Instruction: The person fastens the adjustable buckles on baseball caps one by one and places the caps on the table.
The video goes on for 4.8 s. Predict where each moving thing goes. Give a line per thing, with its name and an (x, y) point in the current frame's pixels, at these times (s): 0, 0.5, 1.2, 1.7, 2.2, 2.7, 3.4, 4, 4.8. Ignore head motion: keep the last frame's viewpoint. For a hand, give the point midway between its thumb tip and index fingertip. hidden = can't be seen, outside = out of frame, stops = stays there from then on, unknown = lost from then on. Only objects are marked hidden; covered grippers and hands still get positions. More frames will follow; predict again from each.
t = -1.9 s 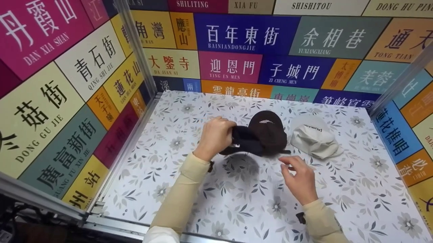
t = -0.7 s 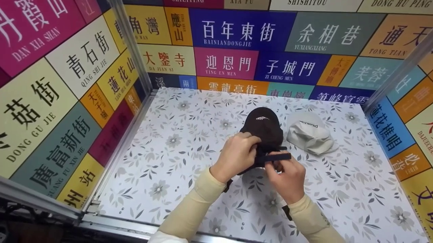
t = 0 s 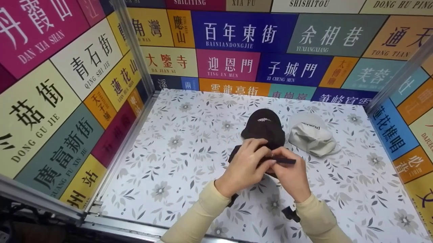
navy baseball cap with white letter: (252, 161) (249, 160) (262, 163) (262, 163) (261, 163) (260, 163) (256, 165) stops
left hand: (275, 154) (281, 163) (270, 152) (271, 152) (270, 153) (268, 154) (270, 154) (274, 157) (273, 159)
right hand: (272, 154) (273, 160) (283, 151) (282, 154) (280, 154) (277, 155) stops

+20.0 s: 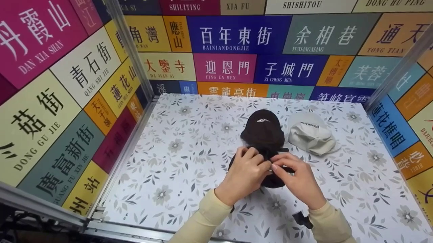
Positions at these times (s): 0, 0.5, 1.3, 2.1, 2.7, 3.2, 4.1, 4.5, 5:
navy baseball cap with white letter: (262, 171) (261, 173) (262, 172) (262, 171) (260, 171) (261, 175) (254, 176) (250, 175) (248, 174)
left hand: (272, 164) (277, 164) (274, 166) (274, 163) (276, 160) (276, 159) (266, 142) (266, 157) (256, 156)
right hand: (276, 163) (275, 167) (276, 166) (275, 163) (274, 163) (273, 161) (271, 166) (268, 173) (270, 171)

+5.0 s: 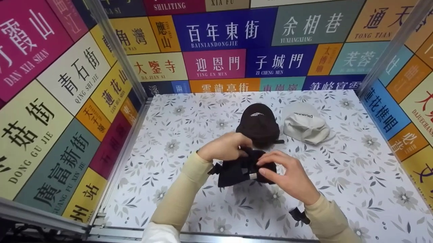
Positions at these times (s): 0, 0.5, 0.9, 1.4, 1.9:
navy baseball cap with white letter: (244, 168) (228, 127) (220, 109) (223, 119) (219, 122)
left hand: (250, 150) (227, 112) (218, 94) (219, 111) (219, 131)
right hand: (264, 163) (281, 152) (285, 152) (291, 153) (283, 155)

